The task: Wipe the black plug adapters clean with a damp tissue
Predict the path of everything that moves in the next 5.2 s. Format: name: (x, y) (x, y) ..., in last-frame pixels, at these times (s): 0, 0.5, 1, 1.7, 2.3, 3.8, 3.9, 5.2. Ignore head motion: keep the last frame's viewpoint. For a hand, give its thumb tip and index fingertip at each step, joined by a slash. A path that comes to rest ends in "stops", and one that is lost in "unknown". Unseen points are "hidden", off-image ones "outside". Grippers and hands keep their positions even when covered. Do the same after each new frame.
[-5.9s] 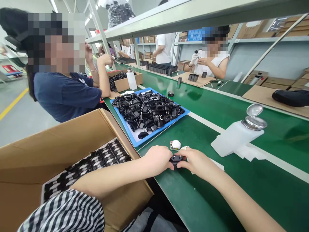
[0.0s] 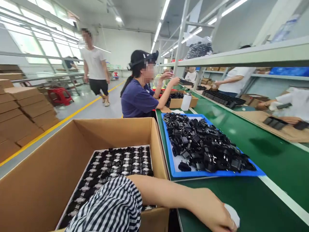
black adapter body with circuit board: hidden outside (239, 195) (220, 226) (220, 225) outside outside (222, 227)
black two-pin plug cap: hidden hidden hidden hidden hidden (213, 174) (232, 194) (226, 224)
left hand: outside (246, 231)/(256, 199) (233, 205)/(241, 189) outside/(220, 226) outside/(217, 225) (205, 173)/(209, 173) (221, 199)/(227, 200) outside/(221, 213)

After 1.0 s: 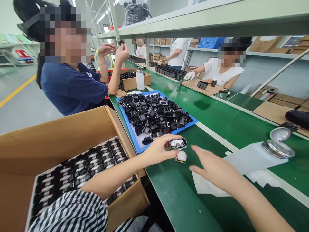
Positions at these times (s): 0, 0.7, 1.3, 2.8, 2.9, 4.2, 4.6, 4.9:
black adapter body with circuit board: (177, 144) (173, 170) (173, 169) (174, 173) (174, 173) (176, 169) stops
black two-pin plug cap: hidden hidden hidden (164, 137) (176, 145) (178, 165) stops
white tissue: (208, 183) (186, 163) (190, 166) (199, 187) (199, 187) (199, 187) hidden hidden
left hand: (178, 152)/(182, 138) (173, 181)/(176, 168) (174, 180)/(175, 168) (158, 139)/(162, 138) (169, 153)/(174, 150) (176, 175)/(176, 160) (176, 178)/(169, 167) (175, 176)/(170, 165)
right hand: (191, 164)/(190, 147) (184, 157)/(183, 160) (188, 161)/(177, 159) (190, 162)/(184, 160) (186, 156)/(180, 147) (179, 167)/(175, 160) unknown

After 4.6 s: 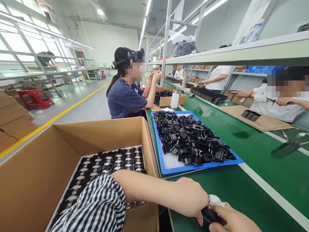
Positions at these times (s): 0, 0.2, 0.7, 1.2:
left hand: (206, 230)/(196, 208) (204, 226)/(198, 206) (203, 228)/(196, 206) (200, 221)/(199, 210)

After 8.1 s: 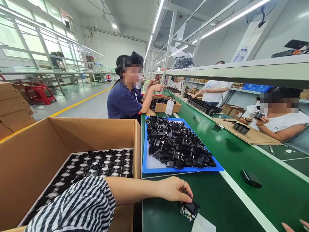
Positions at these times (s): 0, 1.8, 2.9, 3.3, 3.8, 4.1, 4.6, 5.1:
black adapter body with circuit board: (251, 179) outside (171, 220) (177, 228) (172, 222) (173, 224) (176, 228) (175, 228)
black two-pin plug cap: (191, 208) (176, 172) hidden hidden hidden hidden (155, 209) outside
white tissue: (203, 225) (203, 225) outside outside (176, 219) outside outside outside
left hand: (191, 201)/(191, 198) (180, 160)/(179, 170) outside/(169, 220) outside/(170, 226) outside/(168, 226) outside/(171, 225) (178, 224)/(177, 202) (189, 200)/outside

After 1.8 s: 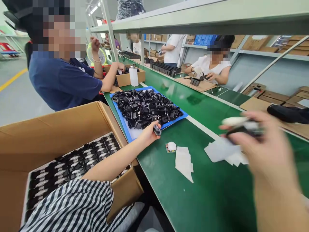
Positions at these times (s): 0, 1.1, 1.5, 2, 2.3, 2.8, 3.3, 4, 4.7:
black adapter body with circuit board: (245, 131) (163, 161) (168, 162) (164, 161) (164, 162) (167, 162) (166, 162) (165, 162) (170, 165)
black two-pin plug cap: (157, 130) hidden hidden hidden hidden (149, 161) (162, 172) (179, 156) (182, 148)
white tissue: (184, 163) (182, 166) (181, 167) (165, 157) (168, 163) (204, 172) stops
left hand: (158, 121)/(159, 128) (167, 170)/(161, 162) (167, 171)/(163, 164) (166, 170)/(162, 165) (166, 170)/(163, 163) (167, 159)/(164, 149) (171, 142)/(179, 170) (171, 174)/(172, 156) (172, 162)/(173, 147)
right hand: (207, 141)/(213, 126) (168, 159)/(162, 157) (176, 160)/(170, 161) (172, 163)/(160, 160) (177, 168)/(165, 167) (189, 162)/(184, 147) (170, 174)/(160, 171) (176, 158)/(173, 153) (177, 153)/(176, 144)

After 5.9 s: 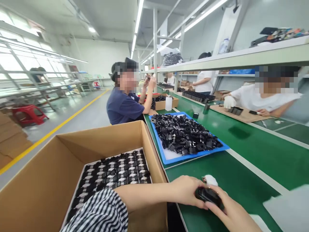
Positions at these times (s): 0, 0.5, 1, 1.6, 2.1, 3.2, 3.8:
black adapter body with circuit board: (205, 200) (206, 197) (207, 198) (209, 196) (210, 196) (211, 196) (211, 184)
black two-pin plug cap: (209, 195) (208, 192) (209, 193) (209, 192) (209, 189) (211, 189) (208, 167)
left hand: (210, 210)/(208, 192) (208, 205)/(206, 185) (207, 202)/(208, 186) (206, 208)/(200, 191) (209, 201)/(207, 188) (206, 195)/(205, 187) (213, 183)/(213, 175)
right hand: (208, 195)/(203, 187) (209, 193)/(204, 187) (211, 197)/(206, 190) (209, 197)/(205, 191) (212, 197)/(208, 189) (217, 199)/(215, 194) (215, 194)/(215, 176)

